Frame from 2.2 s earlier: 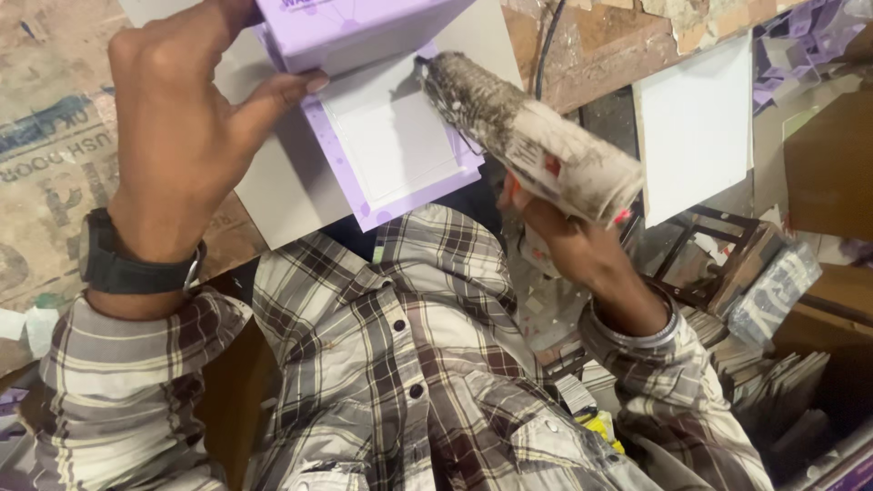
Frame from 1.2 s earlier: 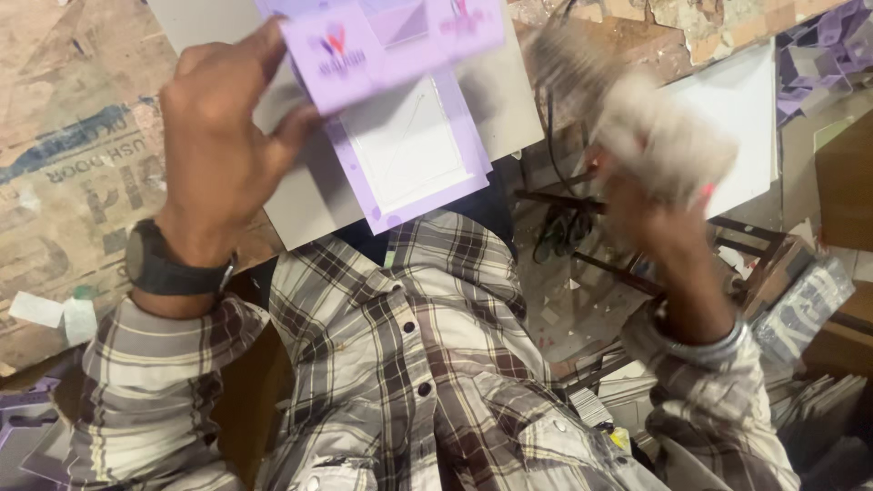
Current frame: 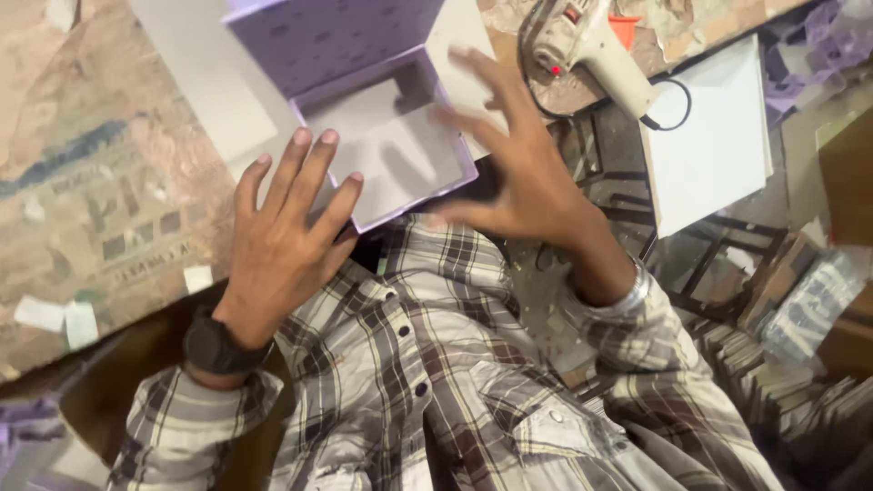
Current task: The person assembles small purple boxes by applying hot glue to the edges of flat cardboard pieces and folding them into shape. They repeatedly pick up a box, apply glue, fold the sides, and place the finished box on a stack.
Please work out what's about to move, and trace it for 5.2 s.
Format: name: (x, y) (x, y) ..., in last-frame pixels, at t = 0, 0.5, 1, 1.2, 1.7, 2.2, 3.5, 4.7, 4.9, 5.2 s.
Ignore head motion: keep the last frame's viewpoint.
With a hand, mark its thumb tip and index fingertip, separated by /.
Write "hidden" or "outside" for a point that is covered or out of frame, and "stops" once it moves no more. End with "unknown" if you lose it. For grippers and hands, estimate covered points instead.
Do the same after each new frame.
purple box with hinged lid: (379, 136) (392, 81) (385, 58) (387, 70) (393, 98) (423, 101) (425, 139) (456, 197) (423, 210) (416, 215)
left hand: (354, 232)/(357, 176) (340, 103)/(324, 35) outside outside (337, 45)/outside (399, 193)/(339, 121) (395, 197)/(377, 100) (408, 239)/(370, 122) (305, 236)/(319, 74) (434, 370)/(300, 130)
right hand: (429, 215)/(445, 110) (471, 78)/(465, 19) (350, 28)/outside (369, 31)/(397, 1) (424, 147)/(479, 11) (439, 179)/(554, 24) (448, 189)/(447, 120) (499, 214)/(541, 166) (465, 267)/(496, 225) (475, 240)/(487, 190)

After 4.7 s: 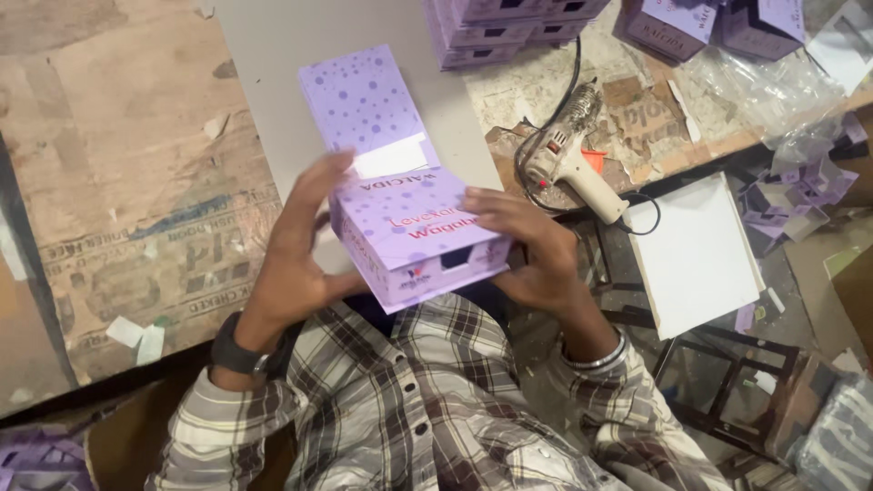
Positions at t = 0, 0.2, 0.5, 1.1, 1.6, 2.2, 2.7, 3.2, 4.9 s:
purple box with hinged lid: (420, 235) (398, 244) (391, 246) (422, 276) (366, 290) (357, 240) (380, 212) (542, 182) hidden
left hand: (389, 268)/(359, 180) (311, 246)/(338, 164) (382, 323)/(316, 182) (439, 366)/(331, 267) (361, 389)/(282, 216) (401, 298)/(253, 202) (371, 260)/(344, 193) (380, 268)/(358, 204) outside
right hand: (458, 254)/(475, 210) (434, 295)/(447, 252) (447, 282)/(451, 239) (459, 290)/(460, 256) (527, 209)/(509, 160) (401, 284)/(409, 209) (431, 258)/(437, 181) (598, 215)/(623, 170) unknown

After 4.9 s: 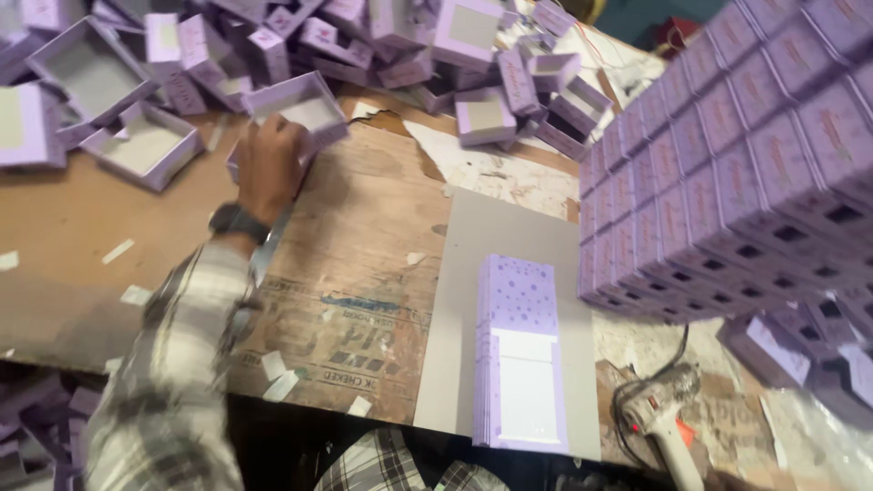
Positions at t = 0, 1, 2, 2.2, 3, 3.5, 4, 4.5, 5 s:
hot glue gun: (659, 406) (643, 406) (591, 477) (600, 479) (597, 482) (655, 474) (658, 416) (647, 410) (647, 410)
purple cardboard box tray: (293, 120) (559, 427) (529, 365) (533, 363) (528, 365) (523, 367) (537, 367) (546, 350) (531, 328)
left hand: (295, 143)/(303, 139) (495, 422)/(496, 424) (479, 368)/(481, 361) (479, 366)/(483, 362) (478, 368)/(487, 363) (476, 370)/(483, 369) (490, 367)/(501, 356) (547, 376)/(544, 283) (490, 354)/(485, 311)

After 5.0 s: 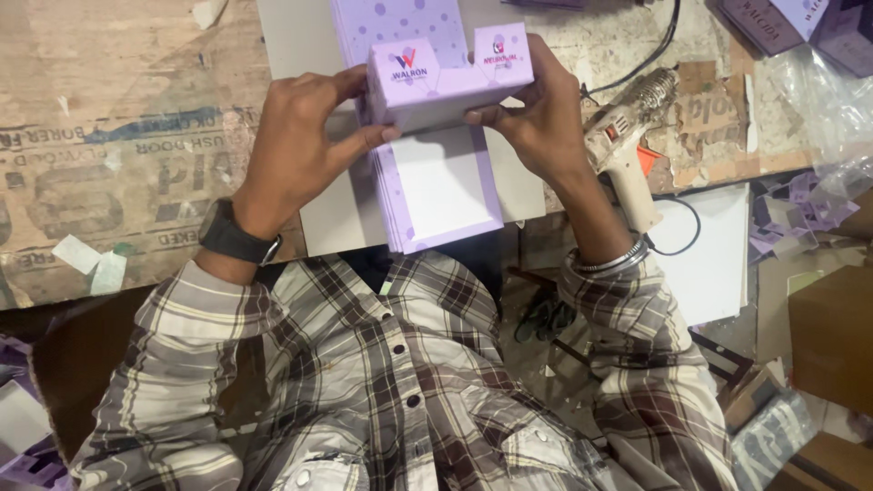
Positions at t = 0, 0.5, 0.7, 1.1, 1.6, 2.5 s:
purple cardboard box tray: (447, 79) (444, 91) (435, 95) (435, 107) (441, 94) (438, 87)
left hand: (394, 141)/(369, 75) (388, 152)/(364, 95) (385, 153)/(358, 99) (380, 155)/(357, 100) (387, 155)/(366, 90) (381, 144)/(366, 84)
right hand: (474, 110)/(485, 54) (478, 124)/(477, 75) (479, 117)/(474, 92) (483, 125)/(474, 117) (480, 117)/(469, 103) (479, 130)/(476, 114)

